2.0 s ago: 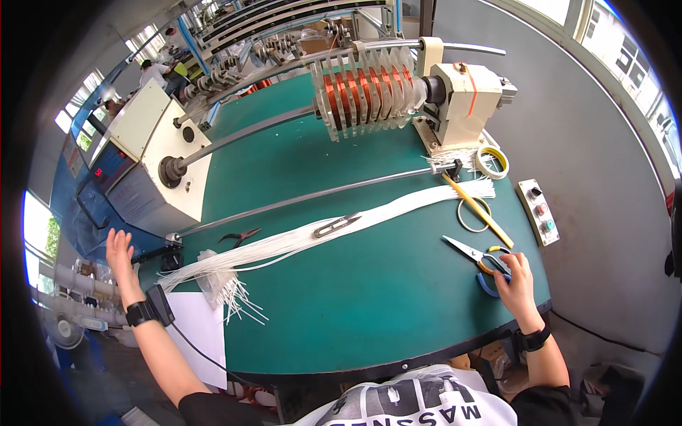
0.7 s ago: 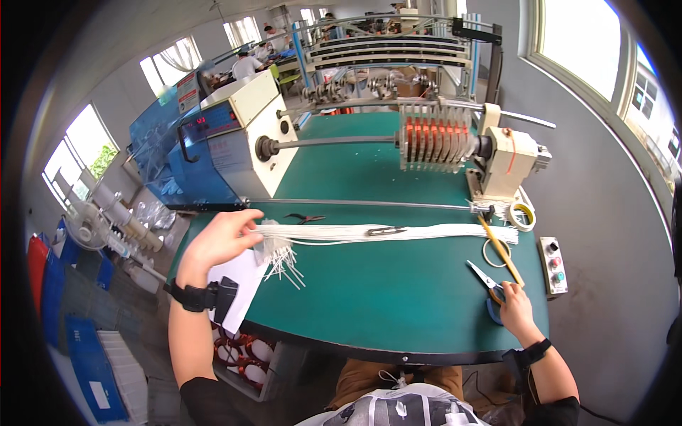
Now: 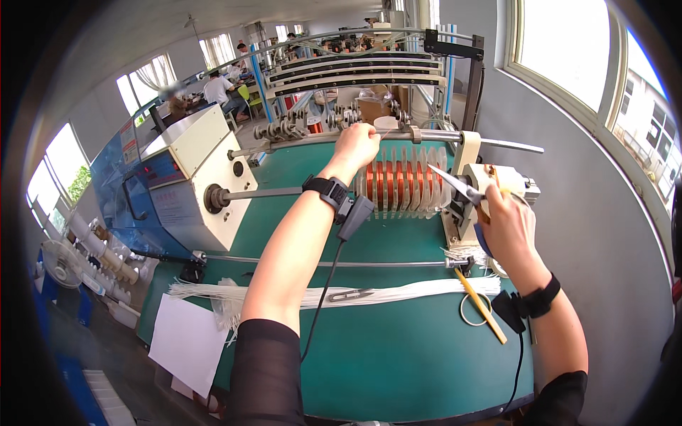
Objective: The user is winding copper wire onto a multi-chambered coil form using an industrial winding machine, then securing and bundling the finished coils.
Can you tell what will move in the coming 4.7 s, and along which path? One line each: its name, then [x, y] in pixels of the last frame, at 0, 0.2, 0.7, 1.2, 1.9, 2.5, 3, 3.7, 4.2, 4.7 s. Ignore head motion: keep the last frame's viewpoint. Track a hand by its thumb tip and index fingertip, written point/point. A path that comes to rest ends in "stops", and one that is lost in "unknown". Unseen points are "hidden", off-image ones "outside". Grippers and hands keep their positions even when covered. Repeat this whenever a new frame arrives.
blue and yellow handled scissors: [476, 198] [448, 136] [454, 173] [515, 328] hidden hidden hidden hidden hidden hidden
yellow flat stick tool: [482, 307] [482, 307] [482, 307] [482, 307] [492, 280] [488, 276] [450, 277] [444, 235] [434, 201] [429, 219]
left hand: [376, 136]/[373, 135] [391, 126]/[390, 130] [339, 137]/[339, 138] [386, 252]/[386, 253] unknown
right hand: [484, 214]/[491, 202] [467, 147]/[467, 137] [465, 183]/[472, 177] [511, 343]/[523, 330] [500, 291]/[505, 289] [497, 270]/[490, 255] [477, 265]/[463, 261] [456, 234]/[446, 230] [434, 199]/[422, 207] [432, 220]/[423, 221]

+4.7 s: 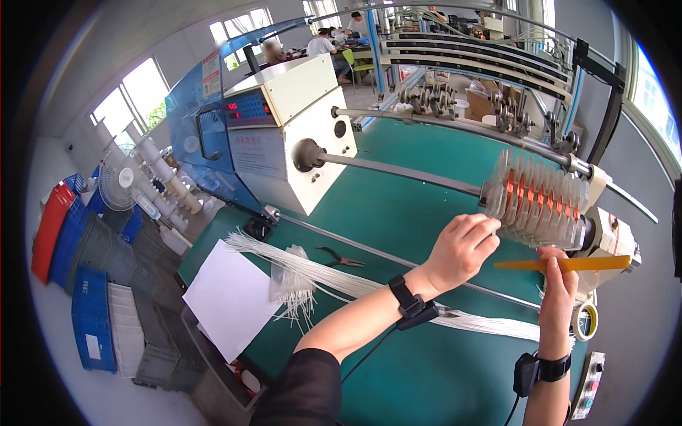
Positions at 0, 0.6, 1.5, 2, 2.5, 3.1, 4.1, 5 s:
yellow flat stick tool: [563, 264] [569, 251] [569, 293] [557, 297] [527, 281] [521, 278] [542, 285] [556, 306]
white tie strip: hidden [482, 236] [482, 222] [482, 223] [510, 222] [509, 219] stops
left hand: [488, 242]/[491, 239] [473, 260]/[474, 260] [464, 232]/[467, 230] [468, 234]/[470, 232] [526, 244]/[530, 235] [519, 240]/[526, 231] [527, 238]/[527, 234] [522, 256]/[519, 229]
right hand: [553, 259]/[543, 256] [554, 244]/[542, 244] [552, 273]/[554, 259] [536, 280]/[545, 268] [514, 255]/[516, 247] [513, 251]/[514, 243] [528, 264]/[532, 252] [540, 282]/[545, 273]

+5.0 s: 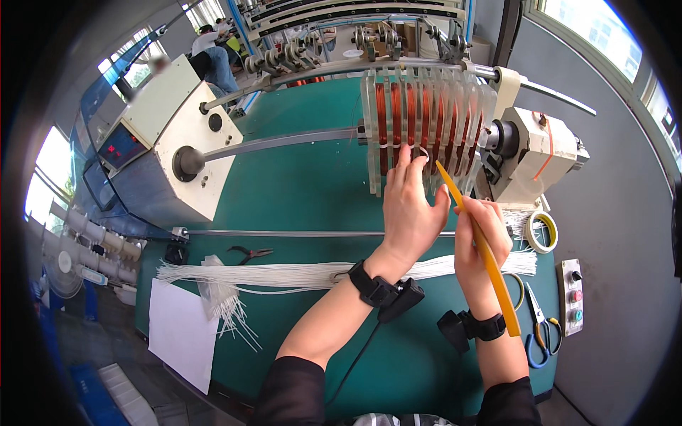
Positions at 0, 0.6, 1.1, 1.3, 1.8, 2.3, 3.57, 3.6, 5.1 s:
yellow flat stick tool: [484, 247] [505, 237] [502, 241] [514, 234] [511, 239] [504, 234] [479, 234] stops
white tie strip: hidden hidden hidden [502, 170] [458, 155] [457, 153] [460, 153] [460, 152] [453, 152]
left hand: [438, 188]/[424, 159] [418, 175]/[414, 154] [478, 168]/[486, 146] [487, 164]/[486, 158] [436, 153]/[433, 153] [436, 156]/[436, 153] [432, 153]/[430, 151] [433, 154]/[431, 152] [420, 171]/[415, 159]
right hand: [466, 213]/[468, 201] [486, 215]/[485, 211] [487, 198]/[488, 188] [503, 204]/[508, 193] [489, 198]/[493, 190] [482, 194]/[484, 184] [458, 195]/[461, 185] [456, 195]/[460, 185] [449, 194]/[453, 186]

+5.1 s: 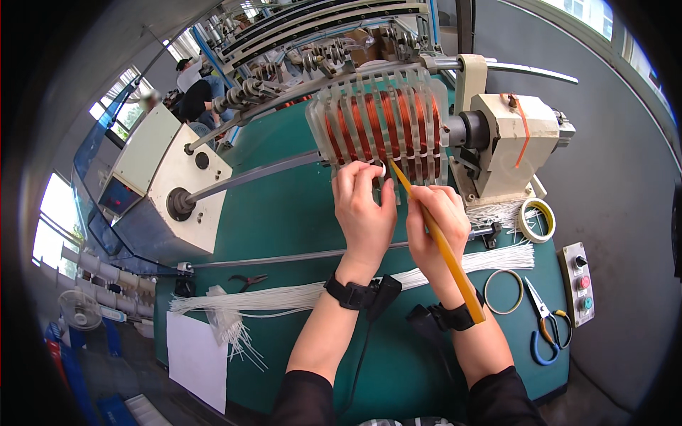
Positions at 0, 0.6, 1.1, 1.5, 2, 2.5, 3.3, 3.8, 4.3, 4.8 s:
yellow flat stick tool: [440, 240] [456, 238] [437, 234] [526, 301] [461, 286] stops
small metal thread snips: hidden [331, 297] [331, 297] [331, 297] [331, 297] [377, 295] [448, 197] [441, 184] [435, 207] [427, 189]
white tie strip: [410, 158] [412, 156] [411, 157] [412, 158] [397, 163] stops
left hand: [384, 183]/[376, 172] [400, 194]/[398, 183] [399, 198]/[392, 188] [442, 196]/[427, 179] [328, 266]/[327, 254] [372, 311]/[372, 301] [359, 200]/[343, 184] stops
right hand: [412, 202]/[412, 194] [419, 199]/[421, 191] [410, 200]/[408, 192] [496, 250]/[490, 238] [405, 333]/[406, 320] [389, 279]/[380, 272] [442, 164]/[437, 181] [436, 154]/[432, 168] [431, 170]/[424, 182] [425, 161]/[415, 173]

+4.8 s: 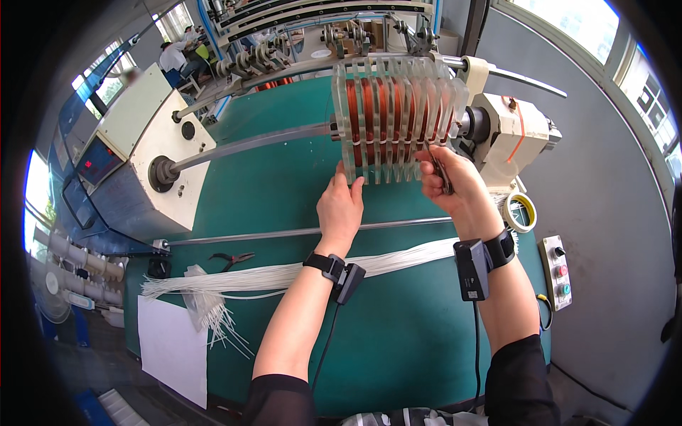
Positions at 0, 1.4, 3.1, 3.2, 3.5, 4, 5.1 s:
small metal thread snips: [439, 170] [393, 176] [331, 279] stops
clear multi-chamber coil form: [396, 119] [402, 118] [391, 120] [396, 121] [413, 123] [395, 317] [360, 364]
square metal spindle shaft: [252, 142] [252, 142] [238, 147] [250, 144] [261, 141] [213, 308] [223, 372]
round metal collar nut: [465, 122] [465, 122] [465, 122] [465, 123] hidden hidden [477, 276]
left hand: [361, 178]/[343, 164] [363, 180]/[345, 163] [293, 151]/[285, 130] [302, 138]/[297, 125] [320, 131]/[315, 133] [289, 324]/[282, 322] [418, 336]/[407, 325]
right hand: [433, 146]/[422, 156] [388, 151]/[375, 161] [452, 177]/[454, 145] [467, 143]/[458, 106] [464, 131]/[447, 99] [465, 335]/[454, 315] [430, 375]/[429, 358]

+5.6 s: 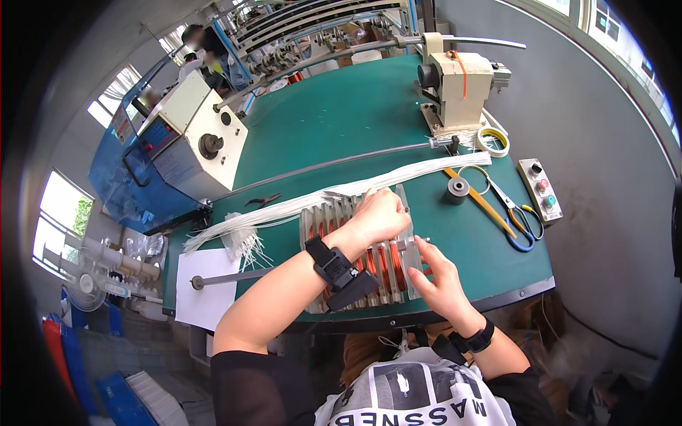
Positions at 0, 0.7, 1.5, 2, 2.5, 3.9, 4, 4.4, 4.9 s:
clear multi-chamber coil form: [359, 251] [349, 253] [352, 257] [342, 252] [342, 252] [343, 250] [348, 249] [339, 253] [333, 256]
clear plastic end plate: [409, 247] [479, 253] stops
clear plastic divider plate: hidden [379, 239] [388, 222] [388, 222] [464, 226] [464, 243] stops
clear plastic divider plate: hidden hidden hidden hidden hidden [444, 251] [467, 247] [460, 235] hidden
clear plastic divider plate: hidden hidden hidden hidden hidden [377, 241] [383, 242] [432, 242] [448, 234]
clear plastic divider plate: hidden hidden hidden hidden hidden hidden hidden [367, 249] [416, 243]
tied copper wire coils: hidden [392, 245] [426, 238] [426, 238] [436, 232] [413, 246] stops
left hand: [403, 219]/[396, 222] [399, 260]/[384, 236] [294, 254]/[295, 270] [238, 269]/[238, 281] [466, 261]/[463, 252] [379, 259]/[382, 241] [385, 257]/[383, 240] [367, 263]/[369, 248] [354, 265]/[355, 252]
right hand: [409, 272]/[416, 238] [497, 263]/[492, 246] [328, 300]/[312, 277] [308, 242]/[303, 211] [481, 252]/[488, 233] [471, 255]/[472, 239] [493, 248]/[494, 235] [472, 253]/[470, 235] [452, 249]/[449, 229]

